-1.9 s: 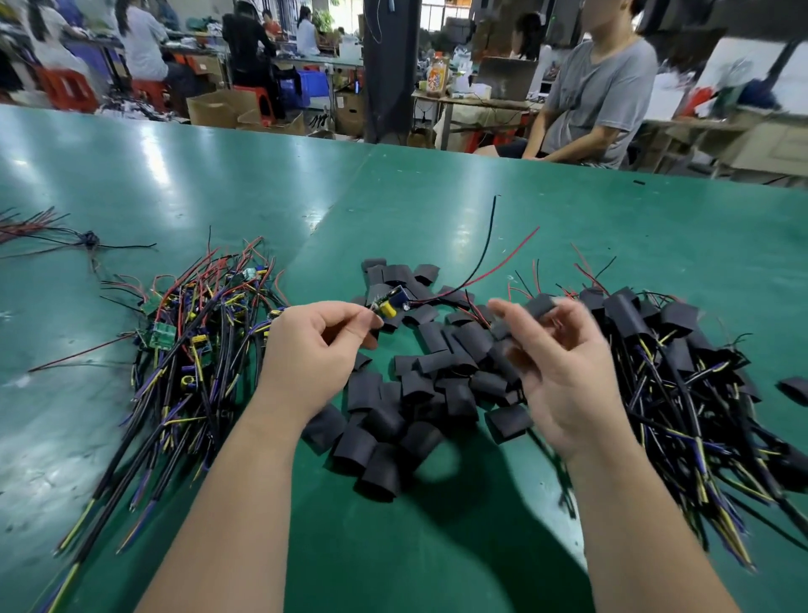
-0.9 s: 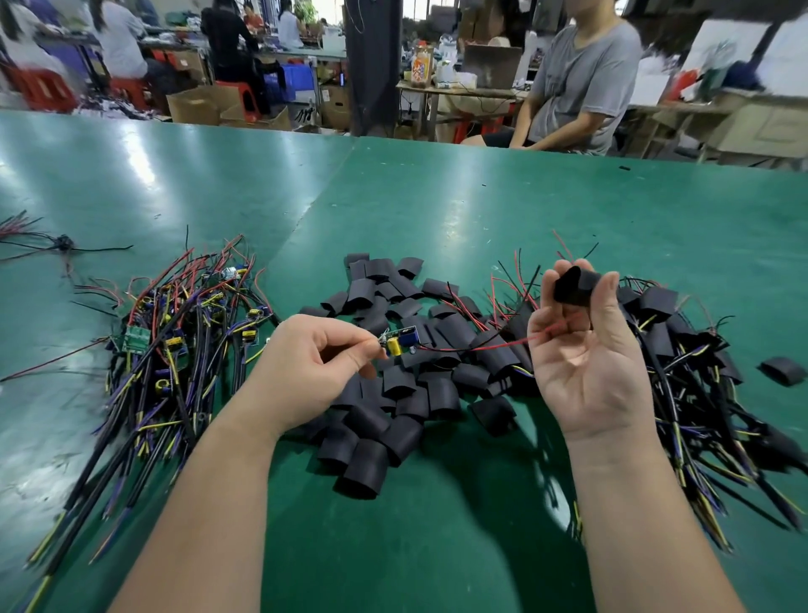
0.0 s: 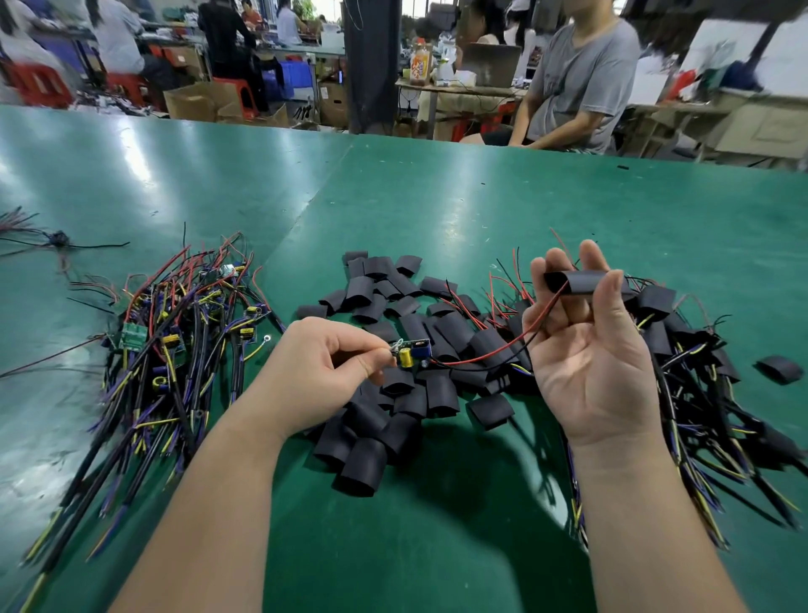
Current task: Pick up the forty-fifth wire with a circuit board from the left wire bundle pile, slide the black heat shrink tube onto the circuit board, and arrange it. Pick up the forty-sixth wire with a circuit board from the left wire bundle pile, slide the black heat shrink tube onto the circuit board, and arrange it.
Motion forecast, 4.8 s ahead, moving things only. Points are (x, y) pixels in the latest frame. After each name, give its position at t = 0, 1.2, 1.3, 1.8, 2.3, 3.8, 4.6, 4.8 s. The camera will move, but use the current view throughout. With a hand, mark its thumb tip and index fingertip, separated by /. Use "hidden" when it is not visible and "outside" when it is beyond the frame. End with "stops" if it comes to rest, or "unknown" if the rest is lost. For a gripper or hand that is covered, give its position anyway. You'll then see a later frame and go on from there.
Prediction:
wire with circuit board: (412, 353) (417, 347) (416, 346) (423, 346) (421, 331) hidden hidden hidden
black heat shrink tube: (576, 282) (450, 337) (447, 338) (450, 332) (432, 328) (621, 291) stops
wire with circuit board: hidden hidden hidden hidden hidden hidden (291, 331) (291, 299)
black heat shrink tube: (311, 312) (311, 312) (311, 312) (311, 312) (311, 312) hidden (372, 282) (359, 295)
left hand: (386, 349)/(400, 362) (403, 354)/(414, 365) (406, 356)/(415, 365) (416, 364)/(425, 369) (412, 348)/(402, 360) (260, 356)/(258, 322) (257, 324)/(266, 315) (255, 304)/(267, 290)
right hand: (604, 276)/(579, 247) (456, 351)/(447, 317) (449, 357)/(443, 320) (458, 340)/(437, 319) (425, 339)/(432, 294) (296, 298)/(280, 290) (365, 285)/(374, 263) (356, 294)/(353, 285)

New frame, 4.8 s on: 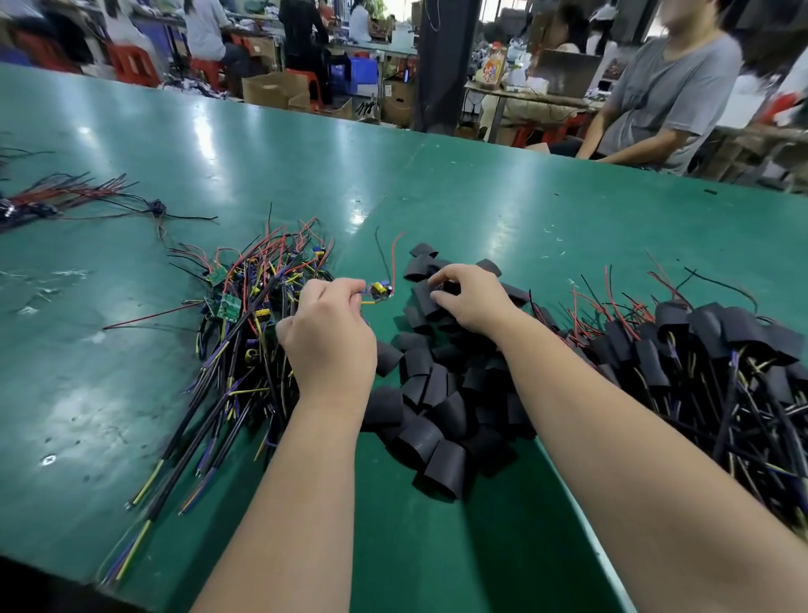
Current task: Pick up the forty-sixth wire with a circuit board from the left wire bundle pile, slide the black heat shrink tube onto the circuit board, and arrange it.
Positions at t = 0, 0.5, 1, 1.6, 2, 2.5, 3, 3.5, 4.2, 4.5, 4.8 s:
wire with circuit board: (380, 291) (404, 273) (451, 293) (495, 334) (490, 324) (472, 306) (447, 285) (451, 294) (484, 325) (490, 331) (487, 335)
black heat shrink tube: (433, 294) (467, 336) (514, 352) (558, 352) (554, 352) (571, 338) (682, 307) (637, 315) (538, 336) (545, 340) (541, 343)
left hand: (347, 292)/(358, 279) (372, 279)/(386, 266) (427, 281)/(442, 281) (499, 341)/(496, 317) (495, 343)/(480, 327) (480, 320)/(469, 302) (446, 299)/(439, 286) (444, 308)/(441, 292) (481, 343)/(483, 323) (486, 345)/(485, 332) (485, 355)/(483, 338)
right hand: (433, 293)/(429, 284) (453, 333)/(468, 328) (488, 355)/(498, 345) (531, 335)/(531, 323) (544, 322)/(525, 316) (586, 308)/(538, 290) (698, 310)/(689, 292) (662, 313)/(618, 297) (542, 353)/(543, 311) (545, 360)/(551, 329) (534, 366)/(542, 328)

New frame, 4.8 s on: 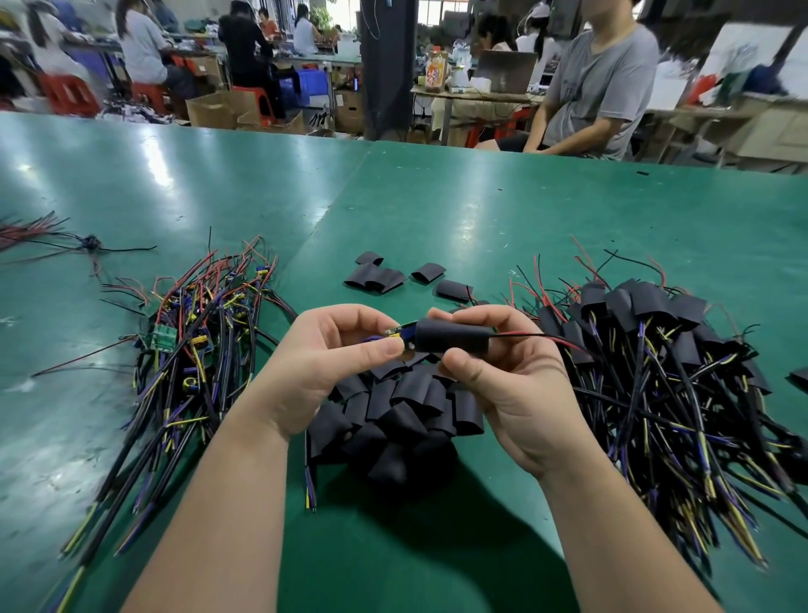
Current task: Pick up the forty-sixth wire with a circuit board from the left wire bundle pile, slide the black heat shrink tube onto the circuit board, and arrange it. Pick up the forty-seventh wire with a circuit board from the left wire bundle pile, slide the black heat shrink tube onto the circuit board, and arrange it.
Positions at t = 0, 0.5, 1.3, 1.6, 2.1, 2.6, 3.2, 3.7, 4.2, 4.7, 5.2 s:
wire with circuit board: (404, 335) (423, 347) (442, 334) (464, 305) (650, 297) hidden hidden hidden hidden hidden hidden
black heat shrink tube: (452, 336) (443, 346) (453, 334) (475, 304) (654, 294) hidden hidden hidden hidden hidden hidden
left hand: (404, 355)/(402, 338) (408, 354)/(400, 345) (411, 336)/(418, 328) (410, 319)/(419, 301) (371, 318)/(386, 310) (371, 338)/(387, 326) (356, 349)/(370, 332) (351, 352)/(354, 325) (342, 342)/(344, 315) (303, 348)/(306, 350) (298, 349)/(307, 340)
right hand: (445, 360)/(454, 322) (440, 368)/(444, 328) (438, 349)/(443, 300) (469, 313)/(465, 275) (645, 305)/(634, 288) (519, 381)/(514, 360) (523, 370)/(547, 350) (564, 360)/(539, 336) (533, 358)/(472, 321) (484, 361)/(470, 333) (479, 372)/(459, 351)

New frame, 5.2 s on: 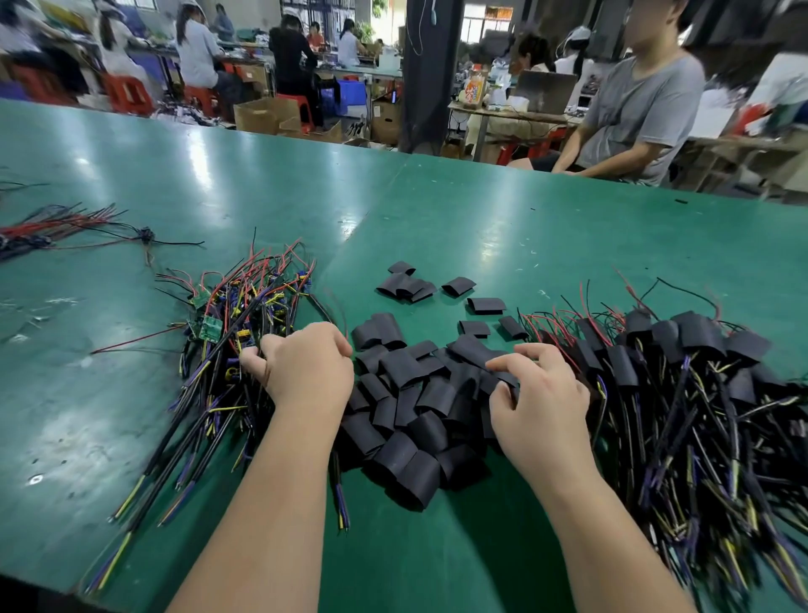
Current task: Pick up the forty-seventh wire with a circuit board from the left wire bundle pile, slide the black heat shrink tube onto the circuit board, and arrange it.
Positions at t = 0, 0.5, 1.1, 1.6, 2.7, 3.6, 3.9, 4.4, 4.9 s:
wire with circuit board: hidden (462, 355) (479, 359) (467, 351) (433, 320) (431, 353) (425, 349) (419, 342) (465, 353)
black heat shrink tube: hidden hidden hidden hidden hidden (622, 320) (633, 321) (625, 322) (512, 340)
left hand: (331, 351)/(340, 343) (454, 369)/(470, 338) (465, 371)/(467, 360) (457, 360)/(451, 351) (422, 333)/(423, 332) (425, 355)/(421, 366) (419, 351)/(413, 356) (410, 342)/(409, 344) (453, 361)/(449, 357)
right hand: (506, 389)/(488, 367) (475, 358)/(473, 339) (488, 353)/(494, 356) (484, 354)/(480, 344) (450, 374)/(463, 345) (680, 325)/(602, 300) (695, 329)/(610, 298) (680, 325)/(590, 295) (508, 347)/(500, 315)

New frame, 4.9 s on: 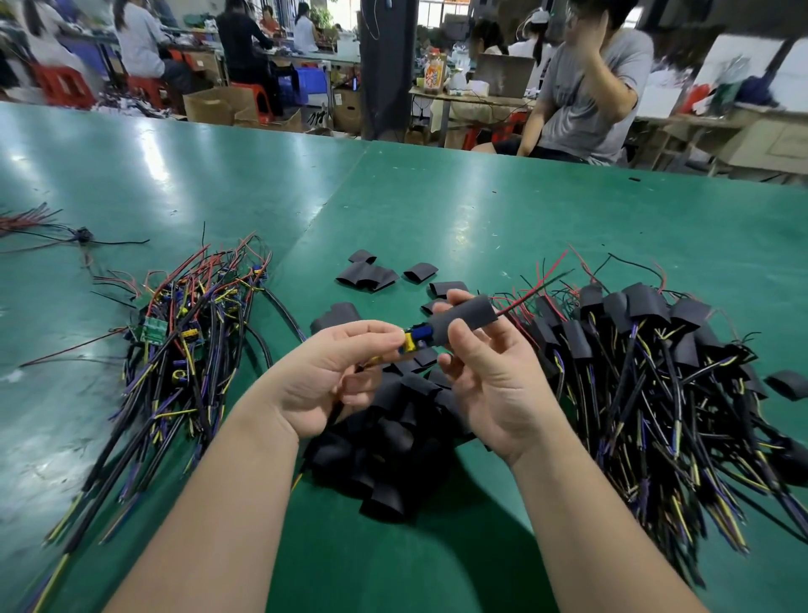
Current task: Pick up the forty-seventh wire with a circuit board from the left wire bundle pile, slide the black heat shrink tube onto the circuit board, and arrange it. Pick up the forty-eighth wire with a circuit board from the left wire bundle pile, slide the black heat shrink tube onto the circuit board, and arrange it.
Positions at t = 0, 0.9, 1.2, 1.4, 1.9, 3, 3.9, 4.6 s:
wire with circuit board: (418, 336) (405, 334) (402, 333) (408, 335) (421, 342) (512, 277) hidden hidden
black heat shrink tube: (462, 320) (453, 330) (452, 335) (453, 333) (440, 344) (525, 273) hidden hidden
left hand: (406, 345)/(402, 341) (391, 331)/(397, 344) (392, 329)/(395, 340) (400, 336)/(400, 345) (403, 342)/(406, 347) (371, 304)/(381, 313) (305, 335)/(288, 339) (335, 290)/(344, 299)
right hand: (457, 326)/(452, 296) (437, 350)/(438, 313) (433, 359)/(437, 318) (435, 351)/(436, 314) (420, 363)/(420, 327) (521, 270)/(535, 264) (455, 365)/(458, 353) (433, 327)/(409, 342)

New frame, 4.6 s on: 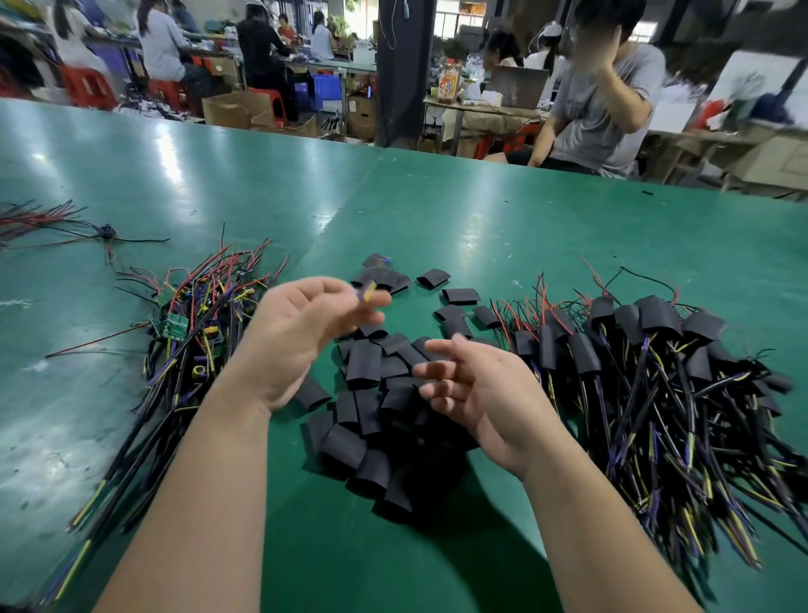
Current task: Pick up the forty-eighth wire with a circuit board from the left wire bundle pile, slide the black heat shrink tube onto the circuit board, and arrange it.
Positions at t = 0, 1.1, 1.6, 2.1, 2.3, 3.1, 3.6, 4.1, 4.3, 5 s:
wire with circuit board: (375, 272) (382, 280) (398, 307) (399, 310) (394, 314) (403, 339) (408, 355) (398, 344) (392, 338) (436, 339)
black heat shrink tube: hidden hidden hidden (459, 322) (530, 308) (576, 296) (576, 297) (544, 311) (527, 311) (469, 331)
left hand: (356, 293)/(365, 302) (372, 297)/(387, 301) (377, 316)/(384, 301) (380, 304)/(386, 312) (372, 309)/(381, 317) (385, 331)/(393, 341) (391, 342)/(395, 355) (379, 339)/(385, 349) (373, 334)/(378, 344) (421, 337)/(417, 344)
right hand: (449, 333)/(424, 347) (461, 357)/(450, 360) (413, 357)/(438, 344) (453, 336)/(461, 313) (533, 305)/(522, 297) (582, 305)/(566, 282) (578, 306)/(561, 281) (557, 310)/(533, 290) (529, 318)/(525, 290) (471, 339)/(470, 320)

